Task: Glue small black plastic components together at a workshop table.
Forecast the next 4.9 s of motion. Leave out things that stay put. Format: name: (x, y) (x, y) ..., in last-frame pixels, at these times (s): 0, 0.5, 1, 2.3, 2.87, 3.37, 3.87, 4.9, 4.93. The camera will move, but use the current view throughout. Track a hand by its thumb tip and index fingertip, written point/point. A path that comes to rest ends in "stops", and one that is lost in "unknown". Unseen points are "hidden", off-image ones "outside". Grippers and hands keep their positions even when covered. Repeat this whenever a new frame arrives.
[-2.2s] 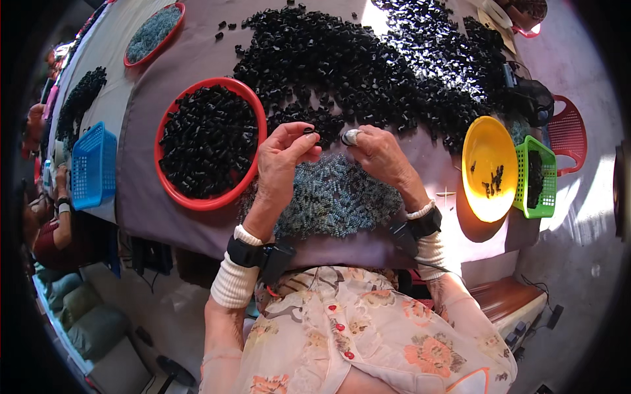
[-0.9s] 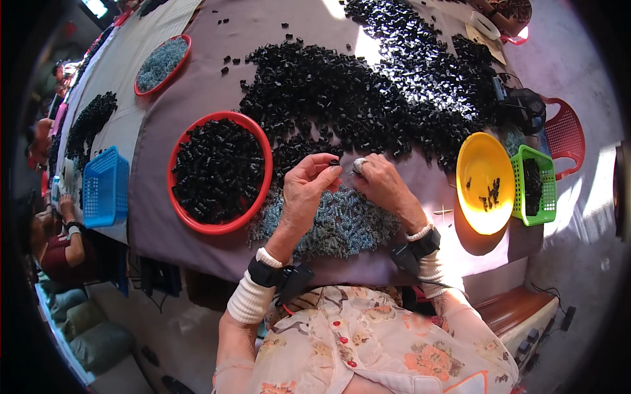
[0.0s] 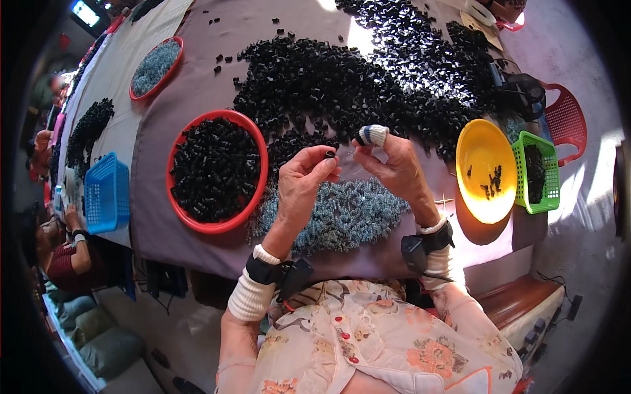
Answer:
small black plastic clip piece: (330, 155) (341, 163) (343, 164) (253, 48) (231, 40) (226, 47) (225, 51) (223, 57) (224, 57)
left hand: (333, 160)/(334, 149) (341, 169)/(343, 157) (342, 169)/(344, 156) (253, 52)/(256, 46) (231, 44)/(236, 35) (227, 51)/(229, 42) (226, 54)/(229, 45) (223, 63)/(226, 51) (223, 64)/(227, 51)
right hand: (357, 155)/(357, 142) (354, 160)/(358, 151) (347, 157)/(352, 143) (299, 273)/(283, 248) (290, 283)/(266, 257) (288, 279)/(268, 262) (289, 271)/(272, 258) (290, 285)/(272, 271) (290, 288)/(273, 275)

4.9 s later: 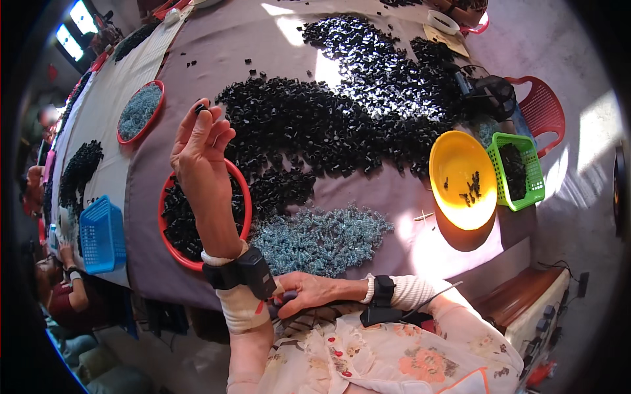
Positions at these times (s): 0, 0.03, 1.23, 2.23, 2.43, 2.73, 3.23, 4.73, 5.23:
small black plastic clip piece: (200, 108) (201, 109) (211, 114) (213, 116) (214, 114) (215, 115) (216, 123) (287, 210) (295, 212)
left hand: (200, 115)/(202, 102) (200, 116)/(203, 103) (210, 117)/(212, 108) (214, 119)/(217, 108) (215, 118)/(218, 108) (214, 120)/(217, 108) (218, 125)/(221, 114) (286, 213)/(290, 203) (296, 214)/(300, 207)
right hand: (283, 313)/(266, 301) (284, 316)/(267, 305) (288, 313)/(277, 305) (288, 305)/(274, 295) (289, 314)/(275, 303) (289, 304)/(276, 294) (294, 317)/(281, 304) (322, 223)/(323, 215) (311, 184)/(314, 176)

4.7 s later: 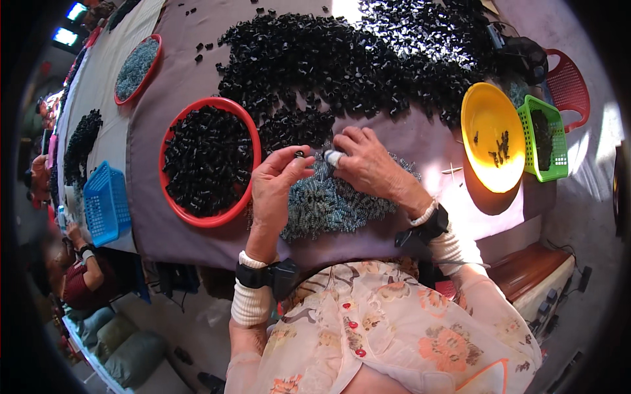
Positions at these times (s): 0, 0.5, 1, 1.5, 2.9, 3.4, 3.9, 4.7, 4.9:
small black plastic clip piece: (300, 155) (309, 157) (309, 148) (311, 151) (314, 144) (321, 132) (333, 128) (339, 131) (337, 131)
left hand: (299, 158)/(303, 146) (310, 160)/(314, 151) (308, 153)/(312, 142) (312, 156)/(315, 143) (313, 148)/(316, 138) (324, 136)/(328, 126) (333, 133)/(334, 119) (337, 138)/(336, 121) (337, 140)/(336, 122)
right hand: (339, 170)/(340, 161) (327, 126)/(331, 117) (343, 123)/(348, 119) (365, 122)/(364, 115) (345, 138)/(346, 132) (340, 143)/(344, 135) (353, 128)/(359, 116) (351, 137)/(355, 130) (351, 137)/(357, 130)

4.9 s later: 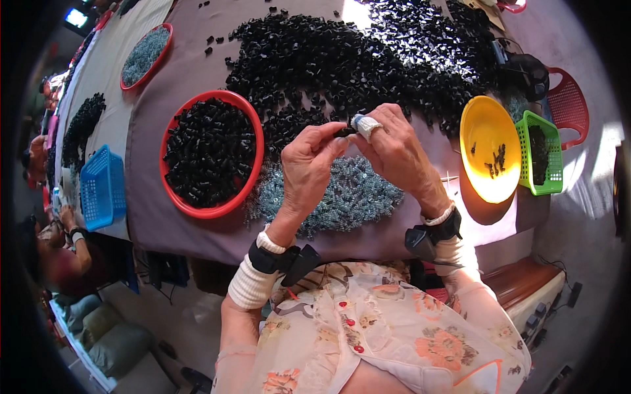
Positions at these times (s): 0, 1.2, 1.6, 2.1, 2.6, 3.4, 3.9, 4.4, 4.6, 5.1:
small black plastic clip piece: (342, 132) (346, 135) (343, 136) (351, 147) hidden hidden hidden hidden hidden hidden
small black plastic clip piece: (351, 131) (350, 133) (346, 134) (355, 150) hidden hidden hidden hidden hidden hidden
small black plastic clip piece: hidden hidden hidden hidden hidden (341, 131) (295, 136) (319, 141) (330, 141) (333, 145)
left hand: (341, 140)/(341, 124) (343, 142)/(345, 130) (334, 137)/(347, 140) (339, 143)/(356, 152) (198, 145)/(221, 143) (334, 132)/(342, 129) (290, 136)/(296, 127) (311, 142)/(317, 132) (327, 143)/(330, 133) (333, 148)/(336, 139)
right hand: (356, 138)/(361, 133) (356, 148)/(359, 140) (345, 146)/(357, 136) (345, 159)/(358, 148) (380, 127)/(382, 119) (346, 138)/(356, 130) (332, 144)/(332, 142) (349, 141)/(354, 135) (343, 144)/(349, 136) (343, 145)/(349, 137)

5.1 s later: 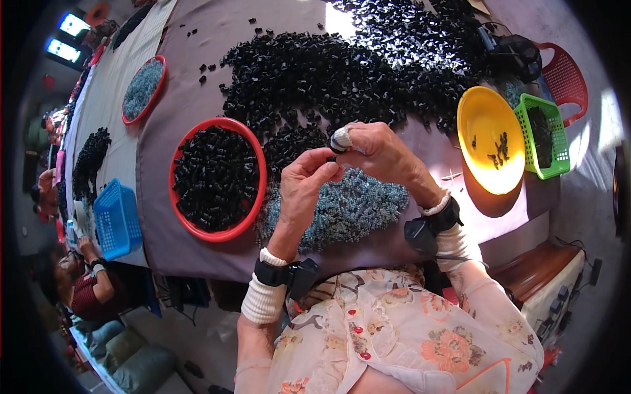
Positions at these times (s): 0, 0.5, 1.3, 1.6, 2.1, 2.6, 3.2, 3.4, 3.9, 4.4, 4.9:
small black plastic clip piece: (331, 160) (345, 169) (341, 166) (343, 171) (319, 158) (328, 149) (334, 141) (337, 141) stops
small black plastic clip piece: hidden hidden hidden hidden hidden (337, 151) (342, 136) stops
left hand: (332, 163)/(334, 153) (347, 174)/(347, 163) (342, 172)/(342, 162) (343, 175)/(344, 166) (320, 164)/(319, 155) (329, 155)/(330, 147) (338, 145)/(335, 134) (340, 146)/(337, 134) (341, 146)/(338, 134) (341, 147)/(341, 132) (341, 151)/(343, 138)
right hand: (340, 159)/(345, 151) (352, 169)/(357, 160) (351, 169)/(357, 162) (352, 169)/(360, 160) (336, 143)/(339, 137) (342, 159)/(348, 152) (351, 141)/(351, 128) (353, 143)/(351, 131) (354, 142)/(354, 133) (353, 141)/(351, 130) (355, 145)/(354, 139)

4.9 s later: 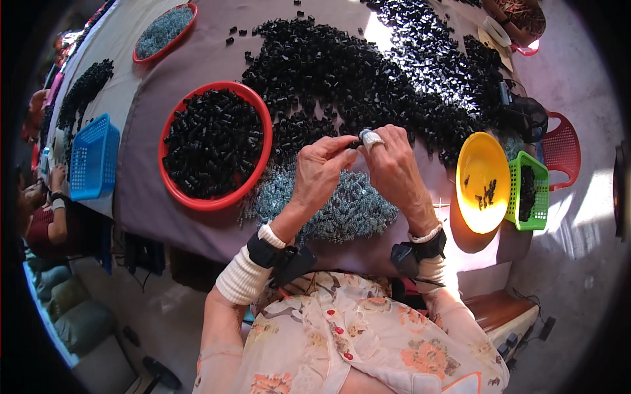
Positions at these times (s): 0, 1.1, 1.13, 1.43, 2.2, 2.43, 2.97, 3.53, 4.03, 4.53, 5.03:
left hand: (352, 152)/(355, 141) (349, 149)/(353, 142) (350, 147)/(354, 142) (343, 144)/(355, 151) (257, 123)/(272, 123) (267, 126)/(281, 127) (312, 145)/(321, 143) (338, 172)/(343, 172) (330, 165)/(336, 159) unknown
right hand: (366, 150)/(368, 144) (361, 155)/(363, 151) (359, 154)/(363, 150) (353, 157)/(361, 144) (364, 158)/(378, 140) (384, 157)/(396, 152) (390, 145)/(386, 137) (344, 185)/(350, 171) (384, 168)/(383, 163) (376, 163)/(381, 159) (360, 167)/(366, 163)

